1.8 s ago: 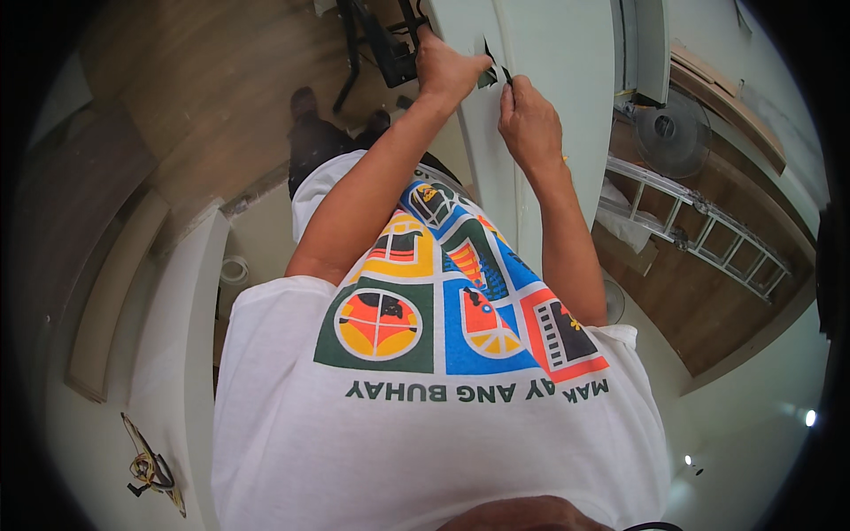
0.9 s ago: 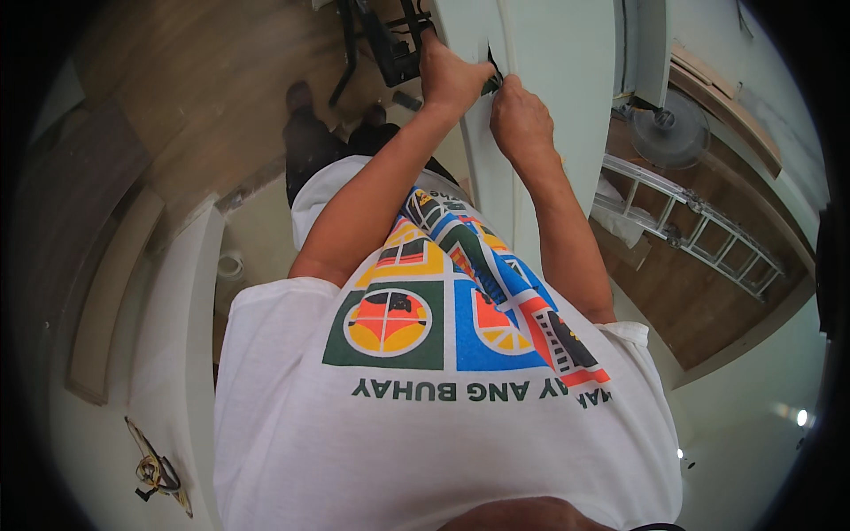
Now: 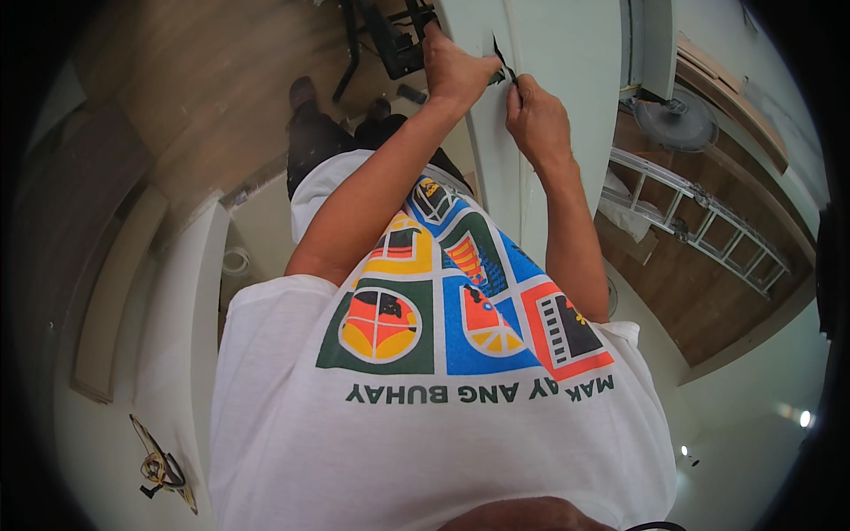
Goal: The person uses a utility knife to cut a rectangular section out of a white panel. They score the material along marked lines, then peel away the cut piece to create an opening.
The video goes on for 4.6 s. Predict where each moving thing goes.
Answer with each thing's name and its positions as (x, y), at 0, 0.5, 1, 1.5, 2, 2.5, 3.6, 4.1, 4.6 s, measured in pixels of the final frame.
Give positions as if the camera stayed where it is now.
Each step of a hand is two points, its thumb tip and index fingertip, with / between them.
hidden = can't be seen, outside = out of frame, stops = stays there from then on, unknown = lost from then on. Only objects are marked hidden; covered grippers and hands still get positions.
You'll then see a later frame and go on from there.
yellow and black utility knife: (518, 92) (508, 83) (518, 90) (516, 94) (531, 115) (528, 135) (556, 166) (497, 135) (496, 78)
left hand: (494, 61)/(444, 28) (492, 61)/(443, 24) (497, 70)/(446, 34) (497, 70)/(448, 34) (509, 89)/(464, 50) (507, 105)/(464, 66) (479, 76)/(443, 37) (431, 86)/(420, 77) (486, 89)/(498, 103)
right hand: (511, 87)/(519, 94) (510, 95)/(513, 98) (509, 92)/(518, 101) (513, 102)/(522, 109) (527, 122)/(535, 131) (526, 143)/(532, 148) (569, 119)/(553, 122) (490, 130)/(494, 120) (504, 83)/(502, 80)

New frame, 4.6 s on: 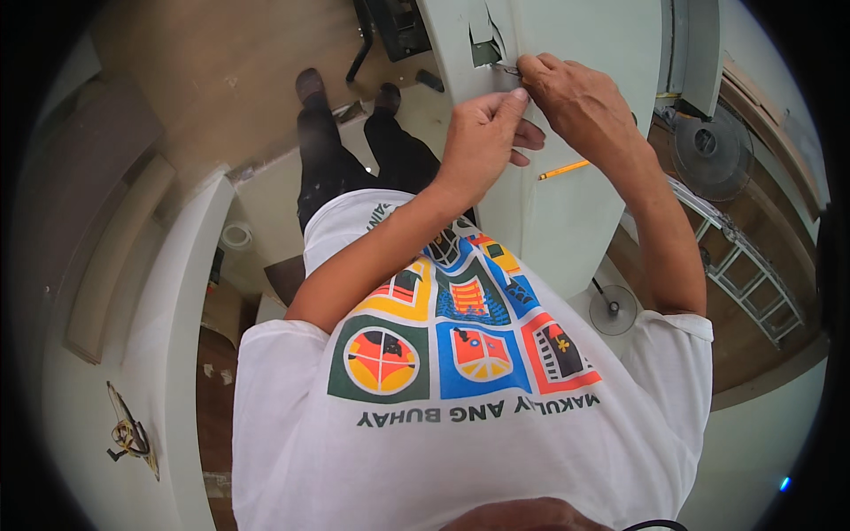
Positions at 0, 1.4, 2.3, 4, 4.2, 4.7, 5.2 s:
yellow and black utility knife: (534, 80) (548, 100) (545, 86) (557, 98) (559, 91) (563, 96) (553, 95)
left hand: (523, 90)/(534, 107) (531, 91)/(559, 115) (535, 89)/(559, 111) (524, 87)/(561, 107) (520, 79)/(559, 99) (557, 87)/(563, 102) (539, 79)/(563, 105)
right hand: (542, 86)/(540, 82) (565, 109)/(559, 97) (557, 93)/(561, 88) (563, 110)/(561, 96) (556, 96)/(556, 87) (564, 100)/(573, 100) (567, 100)/(570, 95)

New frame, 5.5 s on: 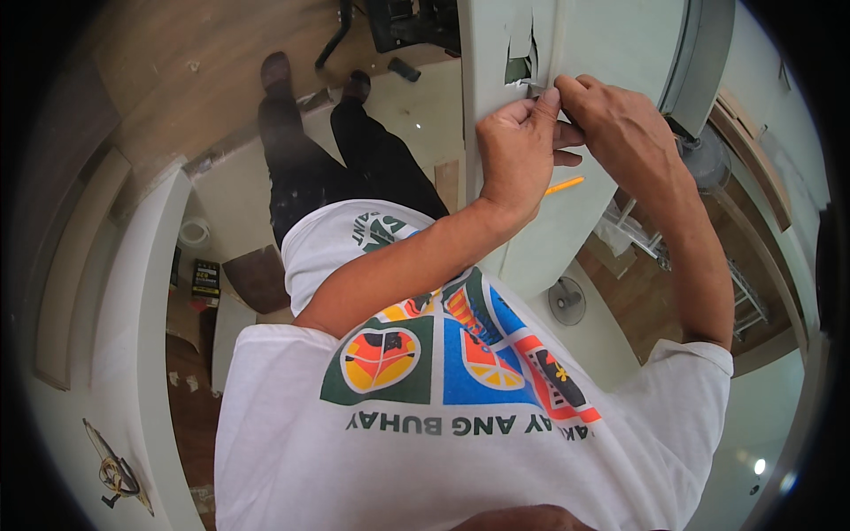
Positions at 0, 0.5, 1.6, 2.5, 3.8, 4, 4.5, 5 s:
yellow and black utility knife: (563, 101) (565, 107) (545, 107) (563, 114) (460, 202) (413, 174) (403, 206) (426, 186)
left hand: (550, 89)/(570, 117) (539, 92)/(570, 118) (501, 65)/(498, 53) (524, 75)/(525, 65) (416, 33)/(461, 27) outside (381, 80)/(417, 71) (441, 91)/(453, 78)
right hand: (579, 111)/(580, 106) (580, 122)/(580, 109) (537, 108)/(547, 120) (559, 117)/(569, 128) (469, 165)/(452, 164) (425, 140)/(411, 145) (432, 177)/(426, 164) (457, 176)/(457, 151)

